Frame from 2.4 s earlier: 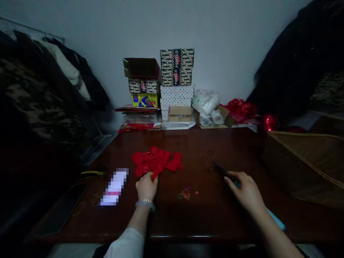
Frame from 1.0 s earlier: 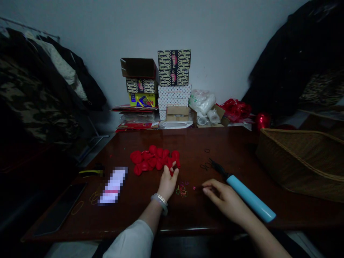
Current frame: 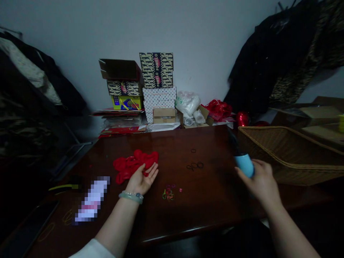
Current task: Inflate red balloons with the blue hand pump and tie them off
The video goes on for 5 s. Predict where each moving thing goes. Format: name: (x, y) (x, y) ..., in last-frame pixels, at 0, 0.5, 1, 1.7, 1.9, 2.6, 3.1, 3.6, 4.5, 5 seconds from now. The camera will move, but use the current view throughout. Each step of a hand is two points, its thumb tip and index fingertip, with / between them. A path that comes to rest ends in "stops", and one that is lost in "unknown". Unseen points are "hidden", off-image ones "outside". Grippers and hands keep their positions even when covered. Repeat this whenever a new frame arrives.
blue hand pump: (245, 166) (263, 168) (182, 217) (181, 222) (180, 221) (170, 222) (166, 220) (166, 223) (161, 226) (162, 241)
red balloon: (149, 164) (151, 172) (150, 170) (151, 169) (151, 168) (150, 169) (147, 169) (148, 169) (146, 169) (139, 167)
left hand: (146, 165)/(146, 165) (156, 176)/(160, 172) (152, 172)/(158, 169) (156, 173)/(160, 172) (158, 174)/(163, 175) (158, 174)/(167, 171) (156, 175)/(161, 166) (157, 178)/(166, 171) (154, 179)/(163, 169) (148, 175)/(155, 167)
right hand: (238, 168)/(247, 162) (256, 168)/(264, 165) (179, 227)/(179, 222) (178, 234)/(179, 230) (178, 231)/(179, 227) (165, 227)/(164, 221) (161, 226)/(163, 204) (161, 229)/(165, 203) (157, 225)/(159, 222) (159, 243)/(156, 239)

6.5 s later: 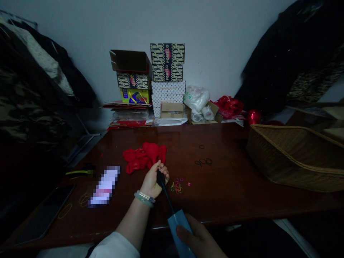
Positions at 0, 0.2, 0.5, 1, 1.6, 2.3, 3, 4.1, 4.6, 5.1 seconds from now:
blue hand pump: (180, 229) (180, 221) (178, 220) (181, 227) (185, 215) (183, 218) (185, 214) (197, 192) (194, 189) (189, 182)
red balloon: (152, 151) (156, 156) (156, 157) (149, 153) (161, 156) (150, 154) (156, 158) (138, 161) (141, 169) (122, 165)
left hand: (162, 162)/(160, 168) (167, 165)/(168, 168) (167, 166)/(170, 168) (159, 163)/(162, 163) (171, 168)/(177, 167) (160, 162)/(156, 172) (167, 166)/(166, 174) (151, 162)/(153, 168) (161, 167)/(164, 174) (140, 161)/(140, 167)
right hand: (178, 227)/(171, 222) (177, 216)/(171, 217) (175, 215)/(169, 216) (177, 226)/(174, 223) (179, 207)/(177, 207) (178, 215)/(175, 214) (180, 208)/(176, 206) (193, 194)/(188, 179) (189, 188)/(184, 176) (185, 184)/(180, 170)

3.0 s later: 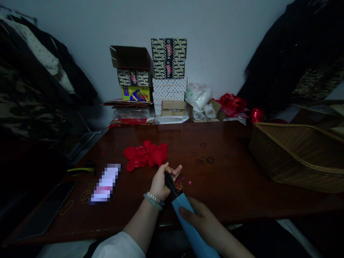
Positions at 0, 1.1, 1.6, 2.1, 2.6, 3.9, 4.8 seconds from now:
blue hand pump: (185, 214) (198, 191) (195, 188) (190, 180) (197, 177) (190, 180) (185, 179)
red balloon: (157, 156) (138, 159) (141, 167) (122, 163) (131, 168) (122, 163) (126, 164)
left hand: (168, 164)/(167, 173) (152, 160)/(154, 166) (161, 166)/(164, 172) (140, 159)/(141, 165) (151, 163)/(154, 165) (136, 157)/(138, 163) (140, 159)/(143, 162)
right hand: (180, 207)/(176, 205) (194, 193)/(189, 177) (190, 187)/(185, 174) (186, 182)/(181, 169) (192, 179)/(187, 167) (193, 188)/(193, 171) (187, 185)/(189, 170)

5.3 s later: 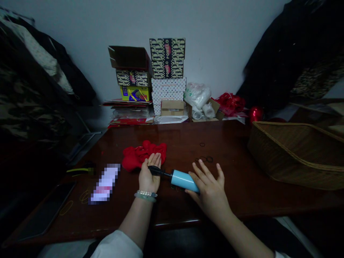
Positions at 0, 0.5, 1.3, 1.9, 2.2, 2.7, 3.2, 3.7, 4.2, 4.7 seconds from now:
red balloon: (131, 162) (135, 164) (136, 159) (128, 163) (122, 164) (129, 163) (135, 166) (123, 167) (123, 167) (135, 166)
left hand: (148, 159)/(154, 154) (148, 157)/(160, 154) (149, 159)/(158, 158) (140, 159)/(150, 157) (132, 158)/(141, 156) (143, 159)/(152, 155) (150, 162)/(160, 162) (135, 161)/(143, 163) (134, 161)/(140, 162) (148, 162)/(155, 163)
right hand: (187, 187)/(189, 173) (188, 184)/(189, 170) (188, 187)/(188, 174) (187, 185)/(187, 171) (189, 184)/(190, 171) (191, 184)/(191, 171) (189, 185)/(188, 172) (187, 184)/(187, 171) (195, 184)/(194, 170) (194, 185)/(191, 173)

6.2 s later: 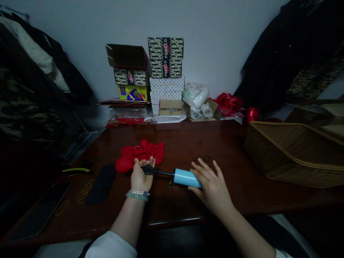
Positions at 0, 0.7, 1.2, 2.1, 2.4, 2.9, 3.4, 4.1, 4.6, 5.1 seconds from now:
blue hand pump: (187, 178) (186, 179) (184, 180) (206, 196) (196, 188) (199, 192) (202, 190) (196, 191) (198, 190) (200, 189)
red balloon: (124, 165) (135, 166) (124, 164) (155, 165) (149, 156) (145, 157) (149, 154) (154, 156) (140, 159) (148, 155)
left hand: (137, 160)/(143, 161) (149, 161)/(158, 163) (136, 159)/(142, 162) (171, 164)/(178, 171) (163, 157)/(171, 164) (157, 154)/(162, 160) (165, 157)/(171, 159) (163, 158)/(174, 166) (151, 156)/(157, 163) (162, 158)/(169, 160)
right hand: (191, 184)/(190, 170) (190, 185)/(189, 171) (189, 189)/(189, 173) (209, 207)/(210, 192) (197, 196)/(198, 181) (200, 201)/(201, 186) (203, 198)/(204, 184) (197, 200)/(198, 186) (200, 199)/(200, 184) (201, 195)/(202, 183)

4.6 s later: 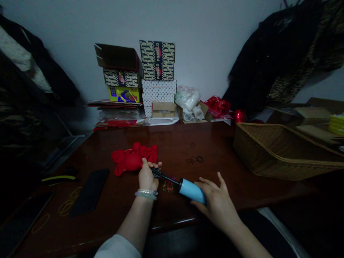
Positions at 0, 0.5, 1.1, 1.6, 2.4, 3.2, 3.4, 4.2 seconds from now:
red balloon: (133, 162) (141, 158) (139, 161) (129, 163) (145, 164) (125, 162) (129, 161) (139, 163)
left hand: (144, 158)/(150, 166) (156, 160)/(163, 162) (154, 161)/(158, 170) (144, 159)/(147, 167) (161, 164)/(169, 166) (141, 160)/(148, 160) (145, 161)/(152, 159) (155, 164)/(163, 163)

